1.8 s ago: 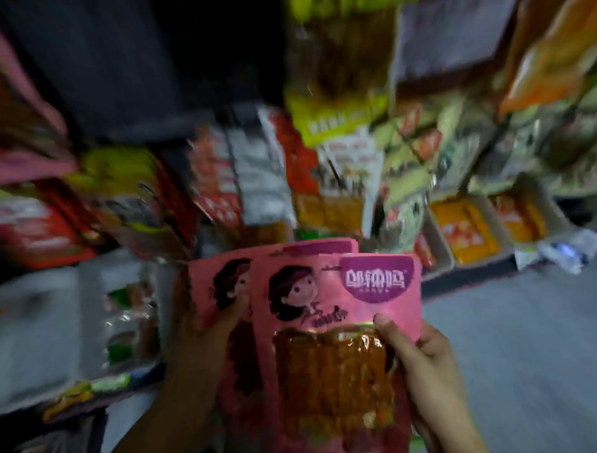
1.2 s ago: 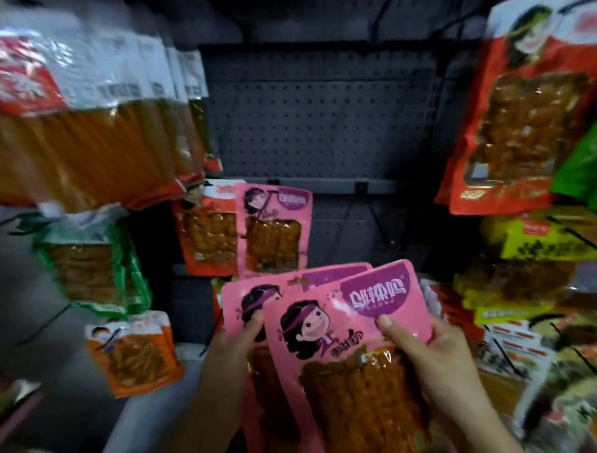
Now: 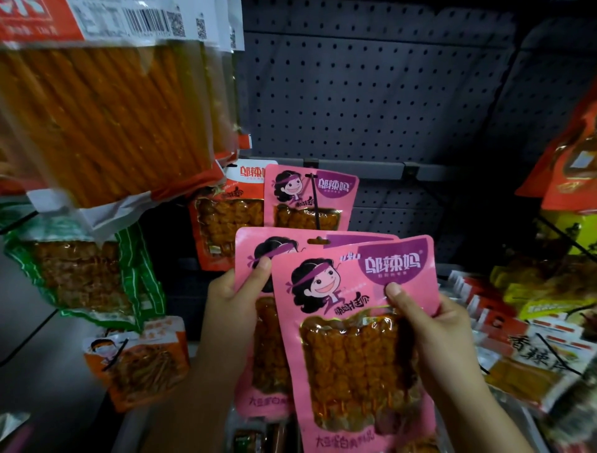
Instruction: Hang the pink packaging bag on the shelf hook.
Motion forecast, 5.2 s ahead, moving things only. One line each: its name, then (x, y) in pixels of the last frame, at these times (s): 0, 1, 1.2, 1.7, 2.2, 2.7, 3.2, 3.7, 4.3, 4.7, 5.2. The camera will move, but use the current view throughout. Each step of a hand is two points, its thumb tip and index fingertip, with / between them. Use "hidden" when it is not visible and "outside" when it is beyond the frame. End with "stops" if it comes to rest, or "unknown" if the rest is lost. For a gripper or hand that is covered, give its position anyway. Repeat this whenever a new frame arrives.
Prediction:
pink snack bag: (271, 322) (279, 253) (281, 238) (285, 222) (311, 208) (311, 208) (311, 208) (311, 208) hidden hidden hidden
pink snack bag: (359, 347) (343, 267) (338, 251) (334, 245) (326, 277) (343, 286) (317, 268) (306, 226) (309, 216) (343, 209) (343, 209)
left hand: (268, 261)/(283, 256) (272, 216)/(267, 231) (274, 201)/(271, 214) (274, 191)/(264, 193) (294, 255)/(297, 245) (283, 248)/(287, 231) (281, 243)/(285, 231) (274, 211)/(271, 208) (275, 200)/(272, 199) (317, 255)/(313, 242) outside
right hand: (390, 293)/(382, 286) (360, 237)/(360, 245) (355, 219)/(357, 225) (352, 217)/(355, 224) (358, 268)/(348, 266) (375, 243)/(361, 244) (359, 242)/(346, 244) (349, 214)/(343, 216) (346, 207)/(346, 213) (397, 272)/(398, 270) outside

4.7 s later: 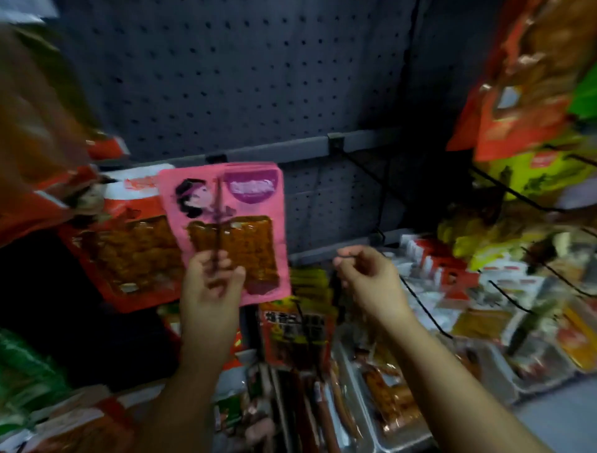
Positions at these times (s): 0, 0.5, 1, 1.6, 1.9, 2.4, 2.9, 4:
left hand: (239, 268)/(228, 256) outside outside outside outside outside outside (147, 319)/(146, 302)
right hand: (336, 261)/(336, 260) outside outside outside outside outside outside (327, 325)/(320, 305)

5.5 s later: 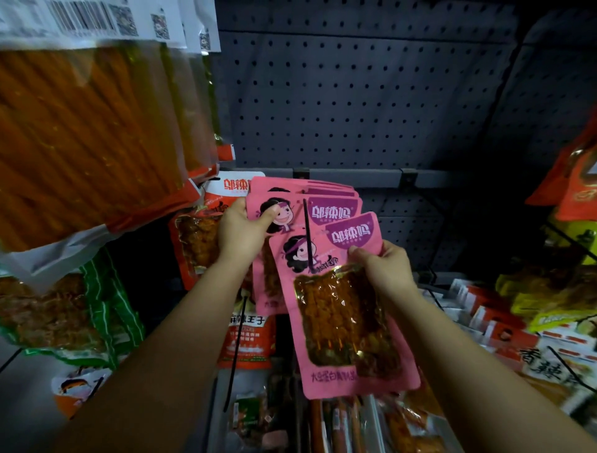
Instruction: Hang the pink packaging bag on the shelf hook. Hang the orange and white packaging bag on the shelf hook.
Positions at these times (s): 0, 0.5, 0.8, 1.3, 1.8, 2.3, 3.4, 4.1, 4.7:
pink snack bag: (280, 248) (292, 232) (305, 239) (305, 239) (305, 239) (305, 239) hidden hidden hidden
pink snack bag: (340, 306) (348, 311) (347, 336) (324, 376) (313, 363) (300, 295) (300, 251) stops
left hand: (277, 207)/(268, 201) (266, 218)/(244, 210) (303, 285)/(302, 269) (273, 318)/(273, 287) (264, 296)/(267, 270) (254, 280)/(256, 265) (261, 265)/(245, 258) outside outside
right hand: (349, 247)/(351, 246) (357, 258)/(358, 259) (373, 286)/(364, 283) (364, 298)/(351, 296) (348, 274)/(341, 275) (345, 277)/(340, 276) (378, 274)/(377, 278) outside outside

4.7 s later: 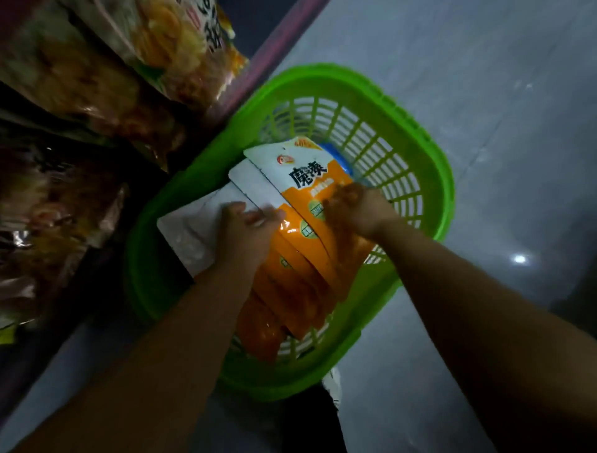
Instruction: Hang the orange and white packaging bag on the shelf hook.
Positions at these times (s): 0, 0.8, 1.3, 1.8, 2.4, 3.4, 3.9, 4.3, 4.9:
orange and white snack bag: (224, 271) (205, 289) hidden hidden hidden hidden hidden hidden hidden
orange and white snack bag: (317, 201) (268, 269) hidden hidden hidden hidden hidden hidden hidden
left hand: (283, 211)/(262, 208) (217, 283)/(196, 263) unknown
right hand: (327, 202)/(338, 195) (270, 239)/(288, 203) unknown

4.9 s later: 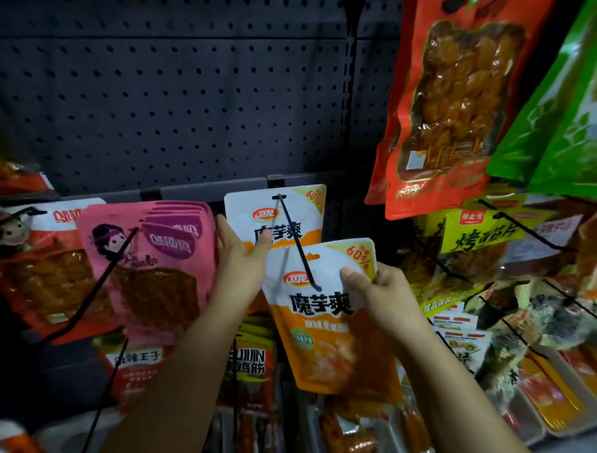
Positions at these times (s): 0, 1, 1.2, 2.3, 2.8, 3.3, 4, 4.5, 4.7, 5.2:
orange and white snack bag: (278, 234) (278, 247) (278, 247) hidden hidden hidden hidden hidden hidden hidden
orange and white snack bag: (331, 318) (324, 394) (317, 371) (279, 250) (282, 243) stops
left hand: (264, 227)/(217, 210) (283, 284)/(265, 286) (269, 282)/(253, 267) (245, 229)/(234, 226) (306, 351)/(303, 331) outside outside outside outside (459, 439)/(454, 413)
right hand: (343, 267)/(343, 286) (360, 284)/(344, 305) (349, 273)/(334, 291) (311, 227)/(319, 249) (374, 328)/(373, 320) outside outside outside outside outside

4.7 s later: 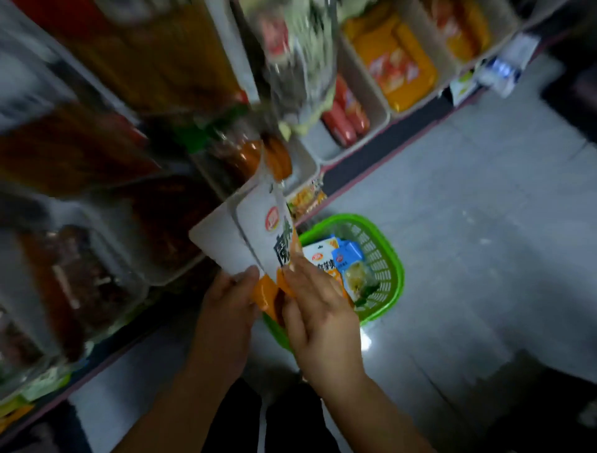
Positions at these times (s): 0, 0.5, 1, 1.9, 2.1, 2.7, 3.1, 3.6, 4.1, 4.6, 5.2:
orange and white snack bag: (278, 238) hidden hidden hidden hidden hidden outside hidden hidden hidden hidden

